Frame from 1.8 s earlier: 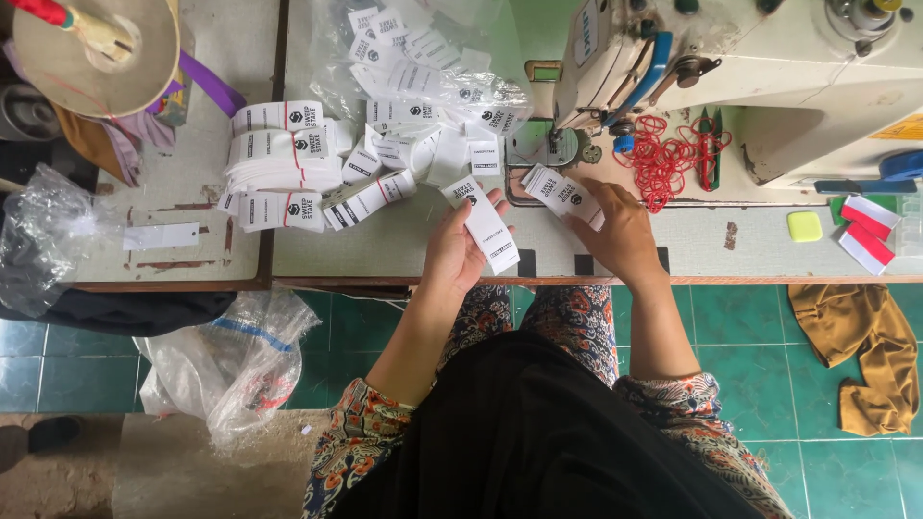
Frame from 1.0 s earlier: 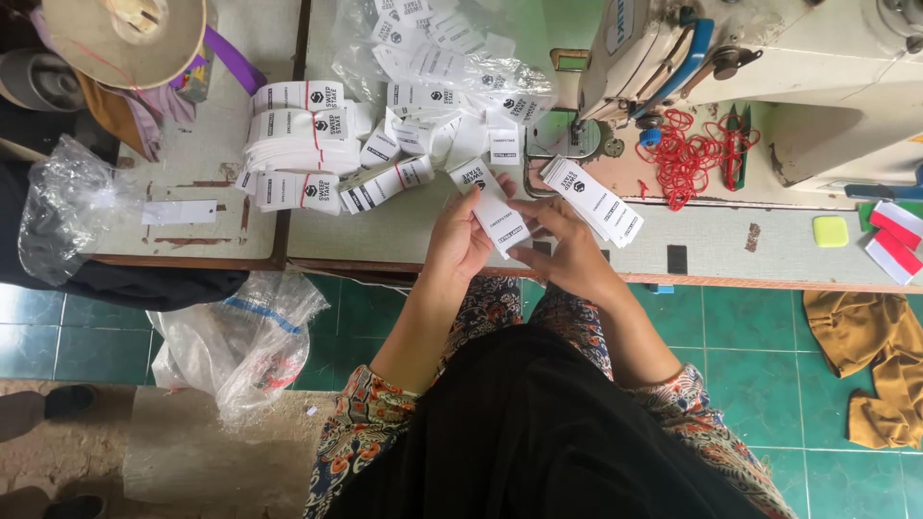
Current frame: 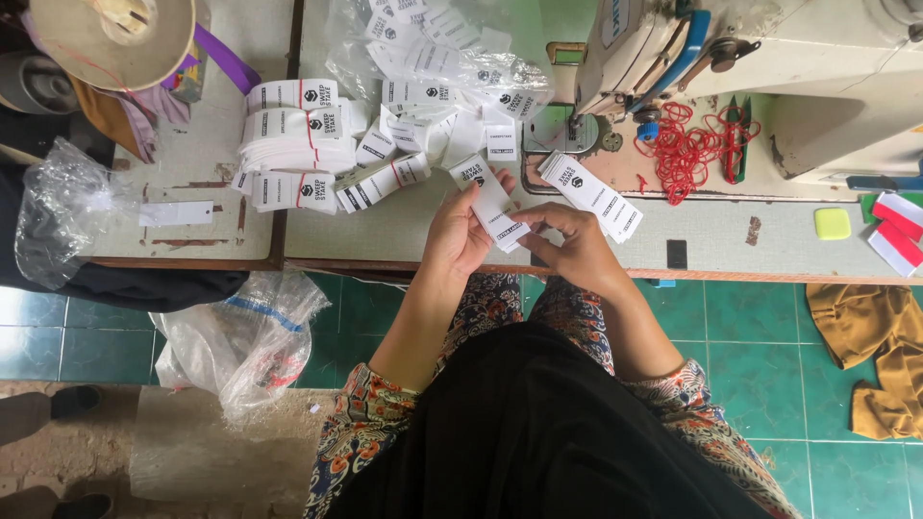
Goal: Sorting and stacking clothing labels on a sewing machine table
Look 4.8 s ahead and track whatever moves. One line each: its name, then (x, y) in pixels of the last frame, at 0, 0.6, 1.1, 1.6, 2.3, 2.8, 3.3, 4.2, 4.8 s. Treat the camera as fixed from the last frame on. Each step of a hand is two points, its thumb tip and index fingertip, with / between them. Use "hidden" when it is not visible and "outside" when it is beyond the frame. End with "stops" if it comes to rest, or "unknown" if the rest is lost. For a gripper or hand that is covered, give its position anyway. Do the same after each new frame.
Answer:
handful of white clothing labels: (489, 205) (498, 218) (504, 211) (500, 210) (505, 215) (513, 217) (505, 212) (502, 218) (508, 220)
left hand: (478, 183)/(492, 169) (484, 190)/(490, 182) (489, 186)/(504, 174) (485, 185)/(500, 173) (494, 191)/(503, 182) (497, 188)/(514, 179) (493, 188)/(508, 175) (489, 190)/(505, 176) (501, 196)/(512, 183)
right hand: (520, 241)/(512, 218) (554, 202)/(546, 206) (624, 202)/(632, 188) (524, 239)/(522, 218) (542, 218)/(537, 209) (620, 206)/(623, 189) (531, 241)/(525, 215) (531, 222)/(525, 221) (611, 199)/(615, 173)

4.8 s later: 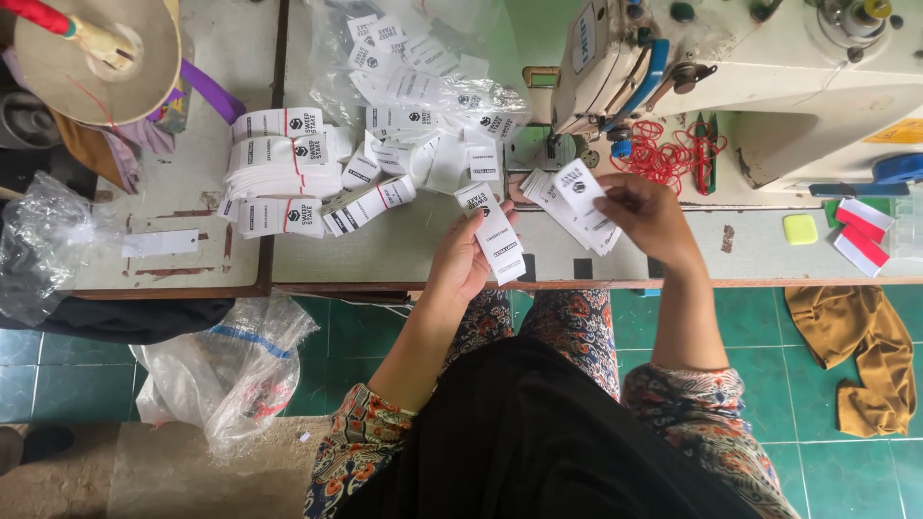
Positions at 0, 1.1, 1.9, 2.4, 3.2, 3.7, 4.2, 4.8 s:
right hand: (590, 209)/(592, 185) (519, 227)/(531, 202) (511, 221)/(513, 211) (507, 224)/(507, 219) (516, 221)/(525, 203) (506, 225)/(508, 202) (502, 224)/(504, 209) (508, 205)/(508, 188)

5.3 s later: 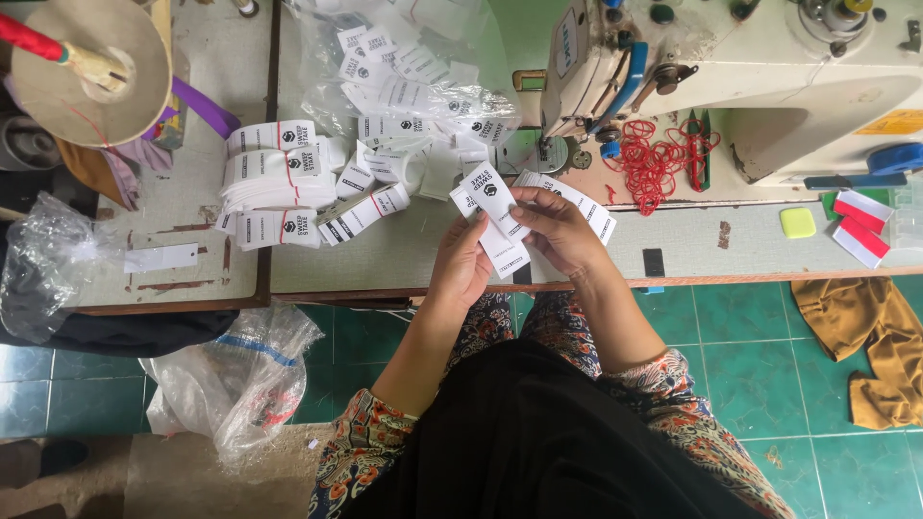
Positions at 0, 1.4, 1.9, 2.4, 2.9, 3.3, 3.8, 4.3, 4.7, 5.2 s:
handful of white clothing labels: (492, 235) (474, 212) (483, 222) (485, 222) (481, 225) (487, 229) stops
left hand: (484, 214)/(488, 202) (466, 200)/(473, 187) (467, 207)/(469, 194) (471, 206)/(476, 193) (470, 206)/(477, 194) (469, 206)/(475, 195) (482, 209)/(488, 205) (484, 218)/(488, 201) stops
right hand: (510, 211)/(507, 194) (493, 245)/(515, 228) (545, 210)/(555, 210) (545, 226)/(554, 209) (505, 246)/(500, 232) (512, 227)/(510, 222) (499, 229)/(504, 212) (498, 223)/(508, 207) (493, 230)/(503, 207) (497, 230)/(501, 212)

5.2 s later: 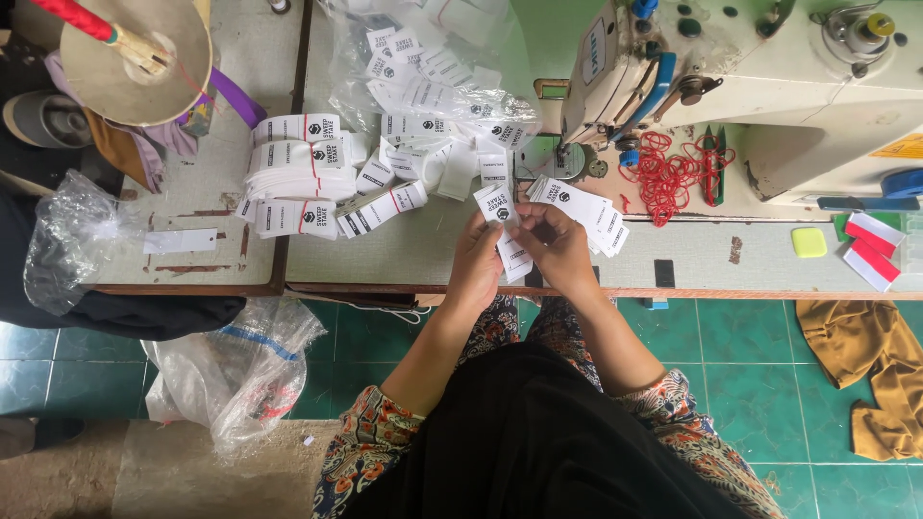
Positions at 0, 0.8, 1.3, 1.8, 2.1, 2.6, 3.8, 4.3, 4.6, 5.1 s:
handful of white clothing labels: (505, 234) (502, 232) (498, 223) (498, 226) (498, 229) (494, 222) stops
left hand: (503, 222)/(503, 197) (495, 221)/(497, 199) (494, 214)/(496, 195) (495, 215)/(498, 199) (489, 219)/(491, 204) (479, 209)/(481, 197) stops
right hand: (511, 233)/(516, 215) (587, 196)/(580, 186) (515, 219)/(521, 207) (515, 223)/(518, 216) (560, 212)/(563, 198) (541, 237)/(544, 221) (518, 255)/(509, 230) (517, 262)/(516, 220) (509, 270)/(515, 231) (517, 250)/(513, 229)

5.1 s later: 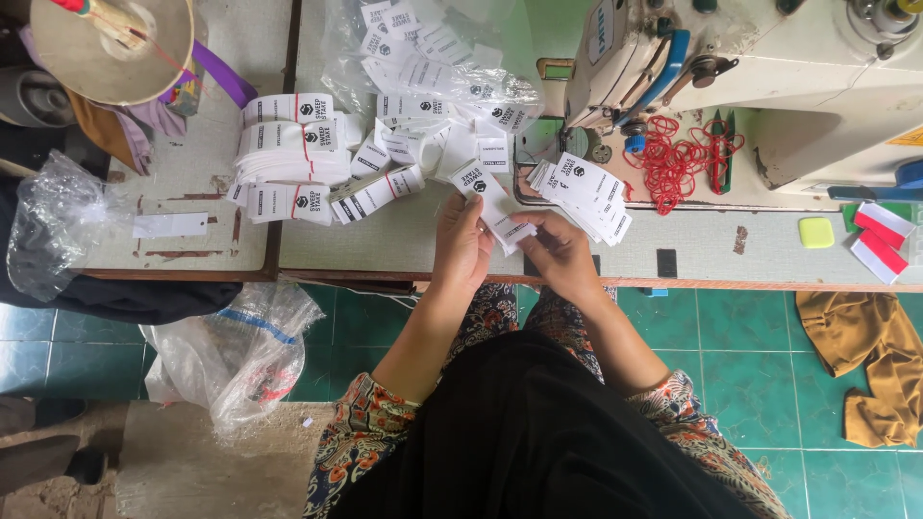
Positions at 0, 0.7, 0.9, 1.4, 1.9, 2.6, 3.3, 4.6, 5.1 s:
handful of white clothing labels: (492, 208) (485, 208) (492, 207) (495, 215) (517, 234) (511, 212) (510, 207) hidden hidden
left hand: (480, 193)/(480, 181) (471, 192)/(472, 180) (477, 192)/(479, 178) (484, 195)/(484, 184) (507, 222)/(498, 184) (502, 214)/(492, 176) (505, 205)/(502, 180) (572, 218)/(563, 217) (566, 219)/(556, 217)
right hand: (519, 238)/(515, 216) (605, 187)/(601, 193) (608, 195)/(614, 185) (515, 236)/(504, 225) (543, 212)/(535, 216) (535, 241)/(527, 227) (527, 220)/(531, 192) (565, 212)/(590, 187) (568, 216)/(581, 187)

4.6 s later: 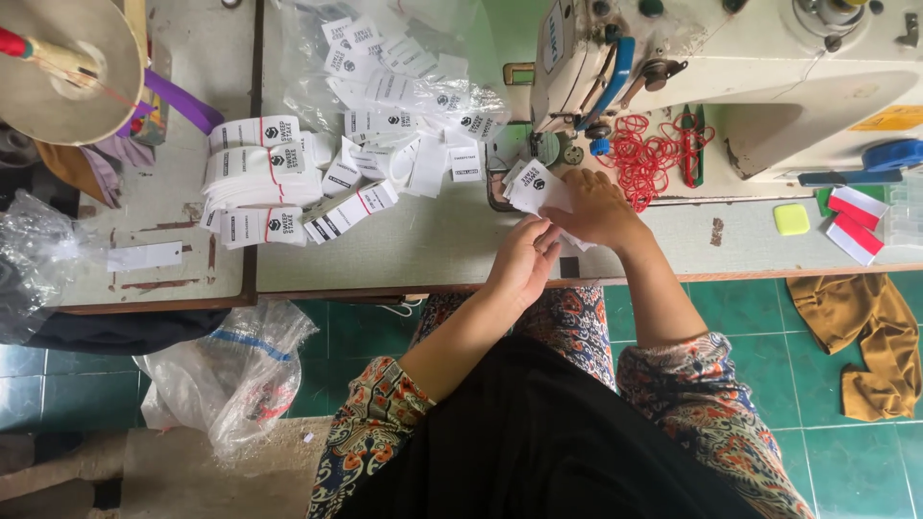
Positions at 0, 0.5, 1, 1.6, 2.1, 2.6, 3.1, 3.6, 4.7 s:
stack of white clothing labels: (551, 200) (542, 198) (486, 203) (491, 219) (487, 230) (487, 230) (478, 225) (475, 228) (471, 230)
left hand: (549, 219)/(541, 217) (542, 220)/(534, 219) (512, 193)/(508, 187) (488, 234)/(491, 203) (475, 247)/(473, 228) (474, 247)/(475, 233) (480, 243)/(469, 222) (469, 248)/(459, 232) (467, 251)/(457, 230)
right hand: (542, 213)/(565, 186) (545, 217)/(557, 187) (492, 240)/(490, 193) (498, 226)/(478, 191) (520, 226)/(541, 185) (547, 216)/(523, 176) (505, 222)/(495, 213) (547, 218)/(535, 174) (526, 237)/(533, 200)

